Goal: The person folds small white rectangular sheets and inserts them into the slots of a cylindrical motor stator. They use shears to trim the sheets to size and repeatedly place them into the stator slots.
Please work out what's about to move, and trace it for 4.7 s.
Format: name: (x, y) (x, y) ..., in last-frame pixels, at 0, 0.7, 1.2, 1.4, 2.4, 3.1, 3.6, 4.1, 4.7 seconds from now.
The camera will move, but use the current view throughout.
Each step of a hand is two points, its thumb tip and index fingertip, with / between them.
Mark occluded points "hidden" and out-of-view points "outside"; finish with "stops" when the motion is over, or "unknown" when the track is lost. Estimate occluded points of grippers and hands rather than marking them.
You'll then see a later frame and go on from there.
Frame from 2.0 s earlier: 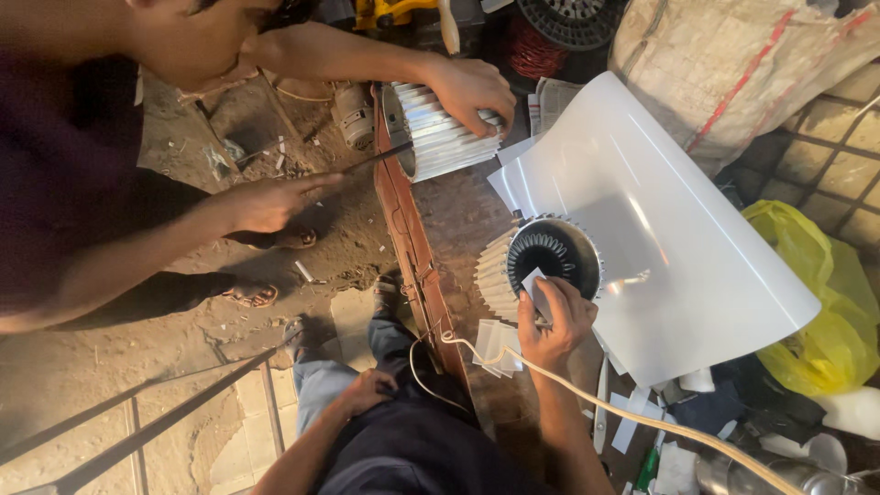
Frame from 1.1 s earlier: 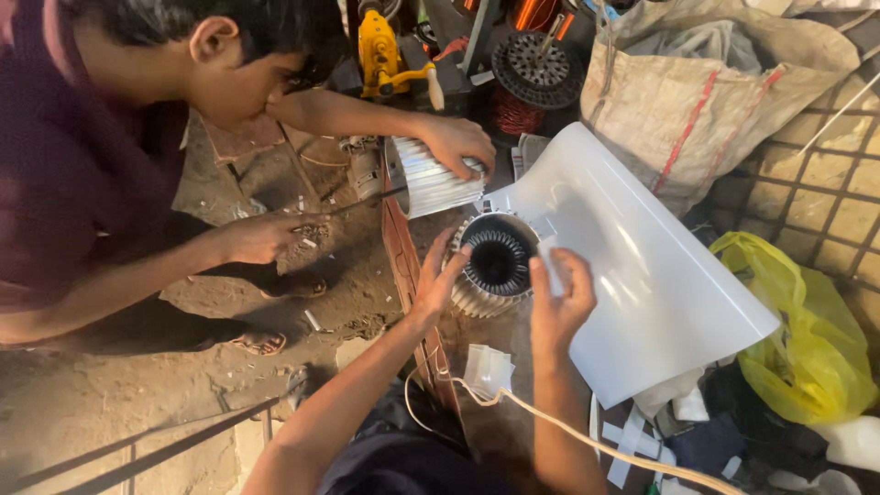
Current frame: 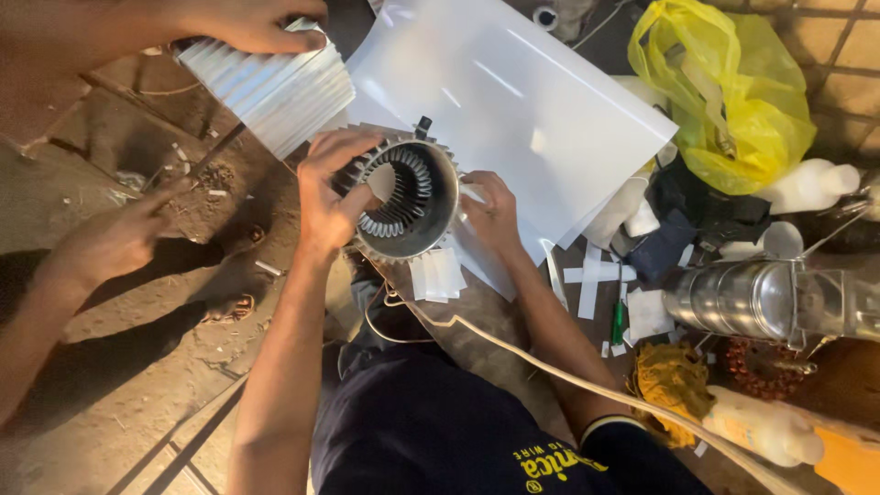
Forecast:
finned cylindrical motor stator: (404, 197) (431, 188) (456, 182) (459, 172) (434, 180) (427, 181) (432, 185) stops
small white rectangular sheet: (472, 191) (503, 146) (556, 177) (497, 224) hidden (461, 208) hidden hidden hidden
left hand: (368, 191)/(375, 144) (473, 206)/(487, 175) (483, 194)/(498, 169) (469, 175)/(485, 146) (458, 173)/(475, 138) (453, 174)/(470, 136) (458, 179)/(468, 141) (461, 182)/(466, 138) (454, 169)/(441, 140)
right hand: (458, 196)/(462, 178) (494, 153)/(502, 133) (539, 178)/(551, 162) (485, 232)/(493, 213) (464, 213)/(465, 209) (463, 224)/(468, 217) (457, 219)/(459, 213) (465, 213)/(471, 201) (468, 264)/(466, 236)

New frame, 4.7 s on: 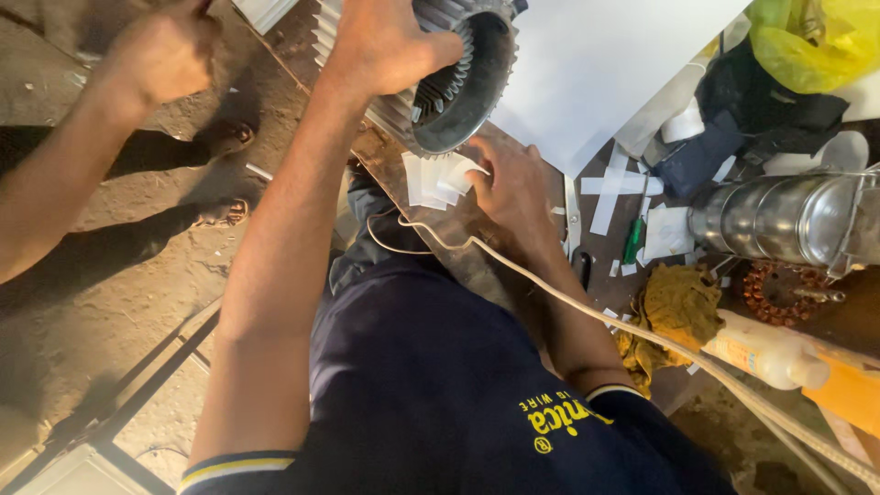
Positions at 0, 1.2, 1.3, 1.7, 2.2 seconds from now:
small white rectangular sheet: (463, 173) (485, 69) (480, 82) (446, 106) hidden
left hand: (445, 45)/(429, 2) (462, 64)/outside (458, 56)/outside (461, 46)/outside (465, 48)/(434, 10)
right hand: (464, 173)/(463, 137) (475, 79)/(491, 74) (473, 89)/(486, 87) (459, 111)/(464, 116) (449, 86)/(459, 103)

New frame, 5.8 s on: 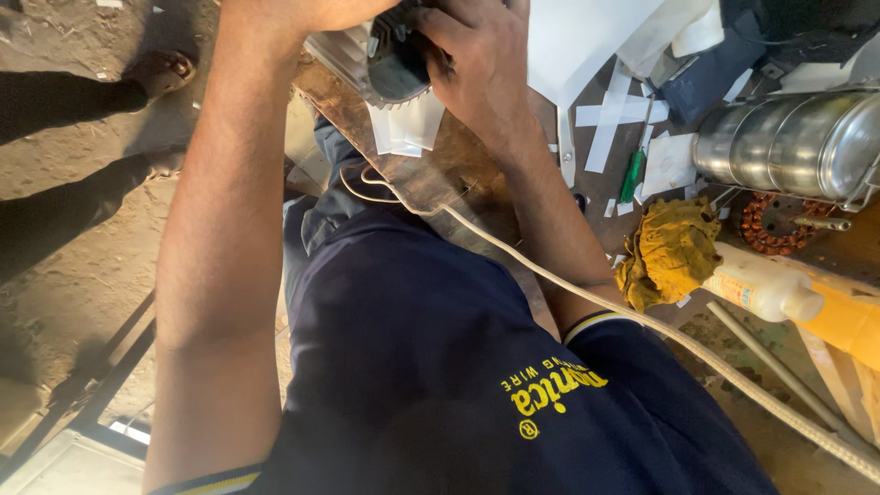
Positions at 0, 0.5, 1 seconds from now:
right hand: (423, 31)/(408, 15) (412, 44)/(404, 11) (418, 50)/(418, 5)

